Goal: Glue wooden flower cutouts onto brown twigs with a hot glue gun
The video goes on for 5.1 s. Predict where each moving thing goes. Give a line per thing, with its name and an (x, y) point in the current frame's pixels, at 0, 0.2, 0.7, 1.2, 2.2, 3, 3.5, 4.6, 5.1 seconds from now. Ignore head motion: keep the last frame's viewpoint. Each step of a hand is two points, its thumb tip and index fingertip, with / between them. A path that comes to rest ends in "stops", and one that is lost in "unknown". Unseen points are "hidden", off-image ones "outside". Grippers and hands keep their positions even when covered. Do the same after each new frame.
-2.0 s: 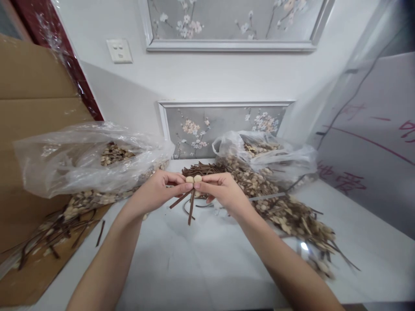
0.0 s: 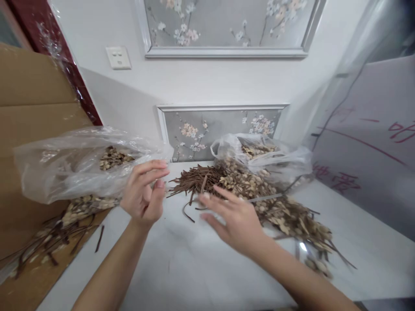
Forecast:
wooden flower with brown twig stems: hidden (213, 245) (215, 247) (213, 234) (208, 194) (205, 192) (204, 189) (193, 179) (168, 167)
left hand: (160, 179)/(167, 173) (178, 187)/(189, 184) (208, 251)/(216, 243) (194, 230)/(208, 207) (207, 197)/(204, 210) (201, 197)/(197, 205) (200, 195)/(198, 204) (192, 186)/(191, 194) (167, 174)/(169, 184)
right hand: (205, 218)/(199, 202) (215, 273)/(204, 248) (220, 283)/(207, 252) (222, 238)/(215, 224) (209, 197)/(207, 206) (216, 199)/(217, 207) (230, 178)/(229, 189) (205, 194)/(215, 197) (198, 199)/(201, 188)

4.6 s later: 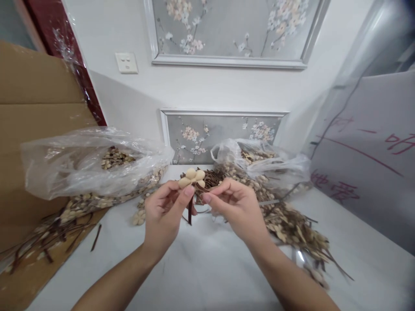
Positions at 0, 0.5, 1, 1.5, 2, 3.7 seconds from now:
wooden flower with brown twig stems: (193, 181) (169, 168) (185, 174) (206, 179) (209, 178) hidden
left hand: (191, 187)/(190, 195) (169, 175)/(169, 184) (180, 183)/(178, 181) (192, 194)/(196, 196) (222, 207)/(221, 196) (182, 183)/(176, 191)
right hand: (203, 195)/(213, 199) (196, 200)/(200, 190) (197, 211)/(198, 170) (211, 183)/(213, 189) (214, 184)/(214, 190) (279, 172)/(282, 177)

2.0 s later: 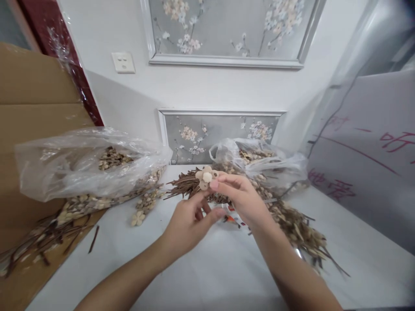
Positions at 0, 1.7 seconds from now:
left hand: (219, 206)/(218, 196) (179, 184)/(174, 191)
right hand: (211, 184)/(211, 190) (276, 171)/(279, 176)

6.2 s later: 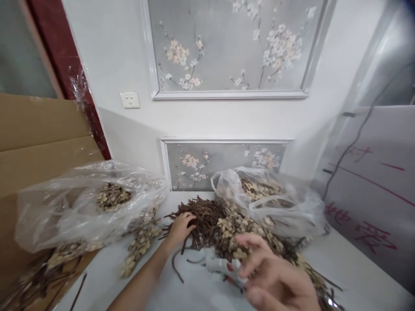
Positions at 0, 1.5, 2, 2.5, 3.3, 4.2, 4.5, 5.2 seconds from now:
brown twig stems: hidden hidden hidden (199, 281) (203, 242) (210, 237) (204, 233) (208, 237)

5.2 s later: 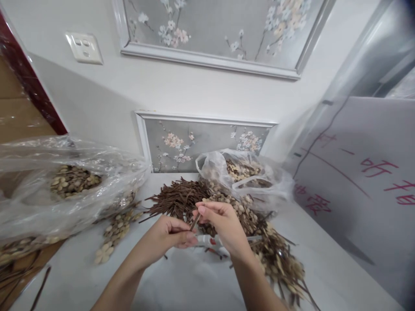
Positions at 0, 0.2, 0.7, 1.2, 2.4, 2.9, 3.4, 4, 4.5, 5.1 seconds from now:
white hot glue gun: (211, 243) (211, 243) (211, 243) (211, 243) (211, 243) (211, 243) (211, 243) (222, 223) (218, 212) (220, 211)
brown twig stems: (195, 222) (195, 221) (194, 222) (191, 222) (110, 258) (76, 273) (143, 260) (143, 222) (145, 222) (151, 224)
pale wooden flower cutout: hidden hidden hidden hidden hidden (105, 251) (160, 254) (160, 214) (161, 214) (167, 216)
left hand: (196, 235)/(195, 241) (196, 234)/(195, 241) (190, 226)/(184, 235) (195, 223)/(192, 233) (124, 244)/(120, 256) (100, 254)/(91, 269) (156, 255)/(144, 264) (155, 214)/(146, 230) (152, 215)/(143, 233) (160, 215)/(152, 234)
right hand: (199, 207)/(195, 204) (203, 205)/(197, 203) (201, 207)/(200, 203) (195, 215)/(193, 209) (134, 257)/(133, 256) (102, 259)/(104, 260) (166, 265)/(166, 255) (219, 230)/(220, 232) (211, 217)/(213, 224) (213, 217)/(215, 220)

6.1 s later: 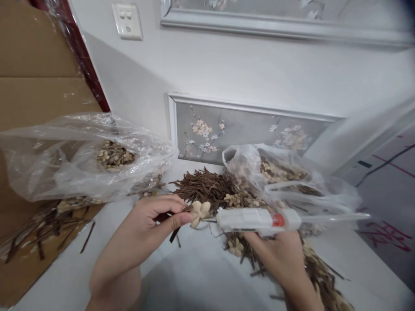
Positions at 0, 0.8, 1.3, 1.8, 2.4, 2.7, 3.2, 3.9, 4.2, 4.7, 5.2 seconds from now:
white hot glue gun: (259, 221) (274, 226) (268, 223) (269, 223) (270, 224) (263, 223) (224, 232) (231, 248) (231, 248) (231, 248) hidden
brown twig stems: (181, 219) (181, 217) (186, 221) (186, 221) (184, 222) (180, 220) (173, 222) (175, 224) (176, 227) (182, 222) (196, 230)
pale wooden flower cutout: (200, 214) (201, 209) (206, 216) (206, 217) (204, 216) (202, 213) (196, 218) (198, 219) (201, 221) (204, 218) (212, 243)
left hand: (192, 213)/(180, 231) (194, 205)/(182, 223) (200, 213)/(183, 231) (198, 214)/(186, 233) (195, 214)/(179, 232) (192, 210)/(179, 228) (186, 212)/(168, 231) (189, 213)/(172, 229) (193, 216)/(177, 233) (197, 213)/(186, 229) (210, 237)/(199, 250)
right hand: (250, 222)/(250, 226) (258, 229)/(259, 235) (257, 224)/(256, 233) (257, 225)/(259, 238) (257, 223)/(255, 228) (254, 224)/(251, 225) (227, 239)/(224, 236) (285, 276)/(298, 269) (194, 242)/(192, 237) (246, 200)/(239, 214) (210, 223)/(211, 248)

